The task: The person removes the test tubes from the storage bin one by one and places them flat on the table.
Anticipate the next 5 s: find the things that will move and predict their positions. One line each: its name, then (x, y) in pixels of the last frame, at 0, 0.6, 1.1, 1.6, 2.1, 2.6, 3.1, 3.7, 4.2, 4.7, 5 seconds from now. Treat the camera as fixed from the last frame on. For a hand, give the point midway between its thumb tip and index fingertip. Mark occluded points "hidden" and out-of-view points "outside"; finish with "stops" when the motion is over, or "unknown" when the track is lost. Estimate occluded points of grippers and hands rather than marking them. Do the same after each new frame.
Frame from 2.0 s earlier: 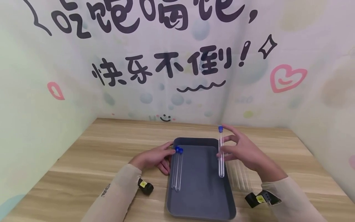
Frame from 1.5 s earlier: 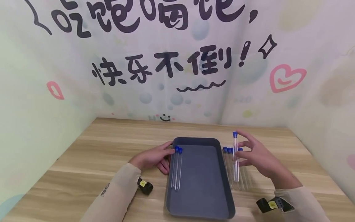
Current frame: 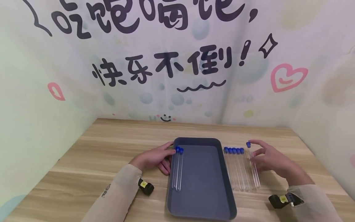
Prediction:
right hand: (249, 151) (248, 153) (247, 154) (247, 153) (241, 147) (226, 146) (206, 142) (185, 145) (182, 149) stops

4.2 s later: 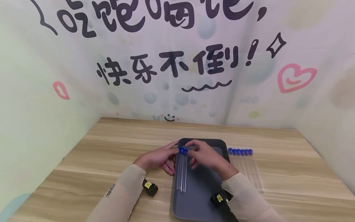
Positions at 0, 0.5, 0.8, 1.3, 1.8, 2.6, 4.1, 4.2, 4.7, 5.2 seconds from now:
clear test tube with blue cap: (185, 171) (185, 171) (185, 171) (185, 171) (184, 171) (183, 170) (185, 169) (185, 168) (186, 164) (194, 158)
right hand: (186, 149) (188, 149) (188, 148) (186, 150) (185, 153) (183, 153) (184, 152) (185, 151) (186, 146) (194, 140)

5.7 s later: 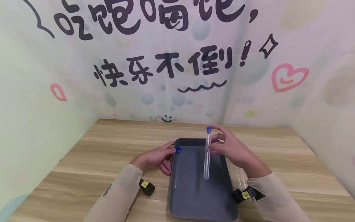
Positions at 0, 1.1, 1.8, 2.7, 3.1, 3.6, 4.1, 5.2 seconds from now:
clear test tube with blue cap: (207, 153) (237, 157) (252, 160) (257, 165) (257, 167) stops
right hand: (207, 136) (234, 141) (247, 144) (251, 149) (250, 150) (250, 152) (250, 152) (246, 144)

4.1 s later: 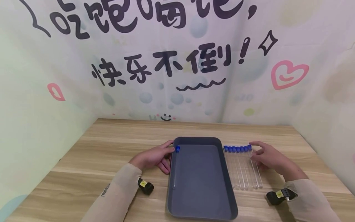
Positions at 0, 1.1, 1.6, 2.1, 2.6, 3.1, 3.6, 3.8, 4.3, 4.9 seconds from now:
right hand: (249, 151) (245, 143) (236, 141) (227, 142) (205, 140) (188, 143) (181, 146) (180, 148) (179, 151) (176, 154)

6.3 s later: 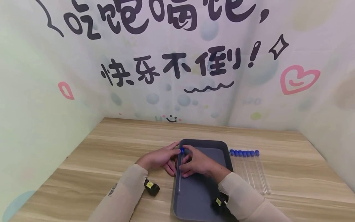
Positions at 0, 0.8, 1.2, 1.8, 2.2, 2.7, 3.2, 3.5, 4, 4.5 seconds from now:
clear test tube with blue cap: (181, 170) (183, 170) (186, 163) (208, 156) (229, 160) (242, 161) (255, 162) (261, 163) (268, 166) (268, 169)
right hand: (180, 156) (182, 155) (184, 149) (206, 140) (226, 143) (239, 143) (251, 145) (256, 146) (264, 150) (264, 154)

